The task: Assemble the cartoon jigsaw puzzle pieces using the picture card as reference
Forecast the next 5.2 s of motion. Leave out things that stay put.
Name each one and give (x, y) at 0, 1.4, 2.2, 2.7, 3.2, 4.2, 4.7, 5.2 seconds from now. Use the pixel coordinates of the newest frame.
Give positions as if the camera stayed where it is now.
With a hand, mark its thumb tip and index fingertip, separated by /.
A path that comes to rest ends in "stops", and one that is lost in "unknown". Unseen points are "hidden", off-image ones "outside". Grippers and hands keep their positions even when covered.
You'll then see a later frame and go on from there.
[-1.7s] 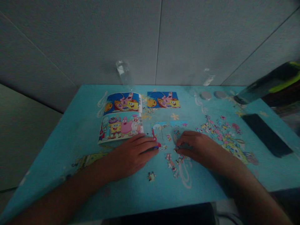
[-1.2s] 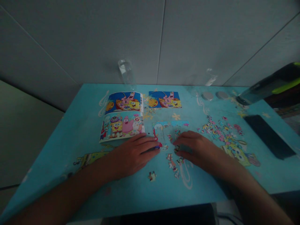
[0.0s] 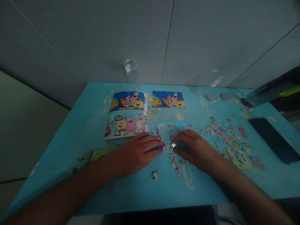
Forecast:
small yellow and dark jigsaw piece: (155, 175) (155, 175) (155, 175) (154, 177) (162, 164) (176, 143) (175, 145) (174, 146)
right hand: (175, 149)/(173, 143) (187, 134)/(181, 129) (185, 143)/(171, 137) (158, 184)/(156, 177) (161, 175)/(159, 178) (180, 143)/(178, 146) (179, 144)/(175, 145) (178, 146)/(175, 147)

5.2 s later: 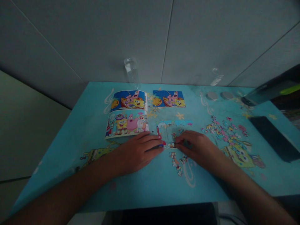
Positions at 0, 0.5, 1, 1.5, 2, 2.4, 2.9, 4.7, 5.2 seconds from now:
right hand: (178, 144)/(176, 145) (187, 137)/(183, 138) (198, 128)/(194, 126) (195, 129)/(190, 128) (191, 129)/(186, 127) (193, 126)/(189, 126) (185, 133)/(182, 130) unknown

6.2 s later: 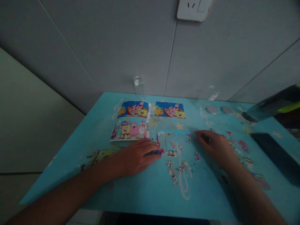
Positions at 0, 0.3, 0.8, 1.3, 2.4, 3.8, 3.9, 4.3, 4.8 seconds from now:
small pale multicolored jigsaw piece: (172, 145) (172, 145) (172, 145) (172, 145) (172, 145) (172, 145) (171, 145) (180, 142) (190, 139)
right hand: (199, 137)/(195, 134) (192, 141)/(190, 137) (192, 143)/(190, 140) (193, 142)/(189, 140) (192, 142)/(190, 140) (179, 145)/(177, 143) (174, 146)/(174, 144) (185, 142)/(179, 139) (195, 138)/(190, 135)

